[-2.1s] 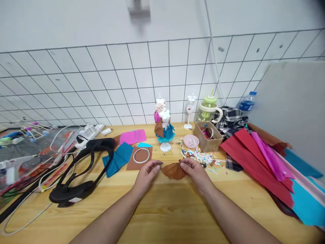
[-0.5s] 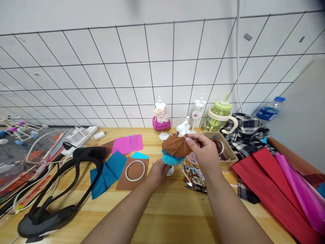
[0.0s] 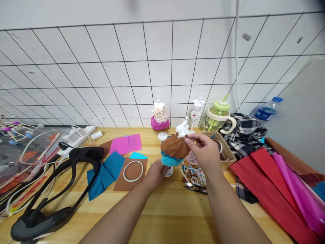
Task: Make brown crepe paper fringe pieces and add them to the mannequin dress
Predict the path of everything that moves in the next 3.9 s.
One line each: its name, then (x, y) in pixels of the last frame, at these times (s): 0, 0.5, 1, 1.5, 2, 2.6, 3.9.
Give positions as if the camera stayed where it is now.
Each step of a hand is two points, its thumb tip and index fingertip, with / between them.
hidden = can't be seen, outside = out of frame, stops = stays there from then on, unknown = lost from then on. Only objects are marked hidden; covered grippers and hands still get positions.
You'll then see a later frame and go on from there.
brown pleated crepe paper fringe piece: (176, 147) (179, 149) (187, 162) (185, 154) (178, 147) (167, 138) (163, 148)
small white mannequin with blue and brown skirt: (177, 144) (180, 146) (185, 157) (184, 152) (177, 155) (169, 139) (164, 147)
brown crepe paper sheet: (131, 174) (131, 174) (131, 174) (131, 174) (131, 174) (131, 174) (141, 177)
left hand: (168, 166)/(172, 166) (169, 168)/(172, 167) (169, 173)/(175, 173) (170, 170)/(173, 171) (171, 169)/(175, 170) (167, 163)/(169, 169) (140, 180)/(140, 182)
right hand: (186, 140)/(186, 138) (190, 140)/(190, 140) (196, 153)/(197, 126) (195, 146)/(200, 122) (176, 154)/(173, 144) (181, 147)/(175, 140) (200, 190)/(195, 185)

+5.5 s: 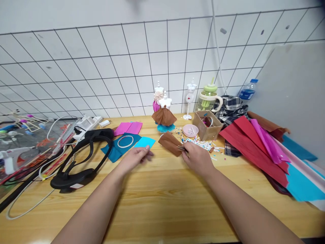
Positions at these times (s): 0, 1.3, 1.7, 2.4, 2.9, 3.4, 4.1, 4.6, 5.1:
brown crepe paper sheet: (171, 144) (168, 161) (163, 165) (171, 155) (172, 154) (169, 144) (168, 146) (167, 151) (171, 163)
small black thread snips: (183, 149) (184, 151) (180, 159) (181, 160) (195, 142) (198, 139) (175, 169) (188, 155) (190, 149)
right hand: (183, 152)/(182, 152) (175, 156)/(173, 156) (172, 165)/(175, 166) (174, 165)/(174, 165) (188, 145)/(189, 142) (194, 139)/(190, 140) (172, 164)/(172, 172) (178, 157)/(179, 155) (182, 153)/(185, 154)

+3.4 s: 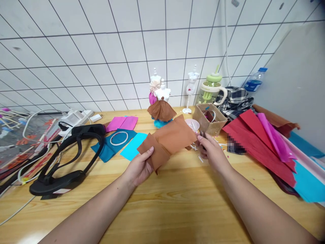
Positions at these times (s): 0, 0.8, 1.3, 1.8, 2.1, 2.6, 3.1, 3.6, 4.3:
brown crepe paper sheet: (167, 142) (167, 146) (165, 152) (170, 167) (174, 170) (171, 160) (165, 167) (170, 171) (171, 171)
small black thread snips: (201, 138) (176, 174) (190, 158) (194, 150) (194, 148) (188, 151) (188, 150) (191, 154) (192, 153)
left hand: (154, 148)/(155, 140) (157, 152)/(160, 147) (161, 161)/(162, 152) (165, 169)/(168, 156) (153, 166)/(165, 155) (156, 167)/(163, 165) (147, 162)/(156, 151) (154, 151)/(149, 144) (151, 152)/(149, 146)
right hand: (196, 137)/(191, 137) (171, 166)/(171, 175) (178, 158)/(179, 156) (182, 154)/(186, 155) (184, 150)/(189, 153) (182, 156)/(184, 156) (181, 156)/(183, 155) (184, 155)/(183, 152) (187, 153)/(186, 149)

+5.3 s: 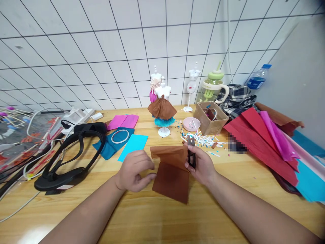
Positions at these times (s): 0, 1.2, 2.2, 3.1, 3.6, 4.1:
small black thread snips: (191, 152) (187, 153) (187, 157) (186, 158) (185, 159) (184, 159)
left hand: (155, 174)/(155, 171) (162, 163)/(168, 155) (163, 162)/(165, 148) (164, 163)/(167, 151) (164, 163)/(165, 149) (166, 165)/(167, 149)
right hand: (187, 146)/(185, 148) (177, 157)/(173, 142) (188, 149)/(191, 160) (186, 151)/(190, 160) stops

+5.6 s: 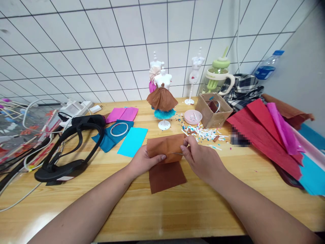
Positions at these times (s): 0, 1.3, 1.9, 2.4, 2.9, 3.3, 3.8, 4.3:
left hand: (168, 157)/(167, 142) (168, 157)/(167, 145) (169, 158)/(168, 148) (169, 159)/(168, 149) (169, 160)/(168, 149) (169, 159)/(167, 150) (171, 160)/(169, 146) (171, 162)/(171, 148)
right hand: (184, 147)/(186, 147) (182, 148)/(185, 150) (181, 149)/(184, 151) (180, 149)/(183, 152) (181, 149)/(184, 154) (182, 149)/(185, 154) (180, 150)/(185, 155) (179, 150)/(184, 156)

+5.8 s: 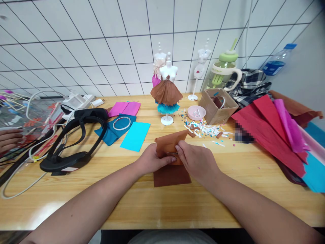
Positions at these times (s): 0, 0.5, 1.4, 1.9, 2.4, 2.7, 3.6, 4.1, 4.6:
small black thread snips: (175, 154) (174, 154) (179, 148) stops
left hand: (176, 159)/(177, 149) (176, 161)/(179, 148) (173, 149)/(173, 137) (173, 151)/(167, 131) (172, 152)/(167, 129) stops

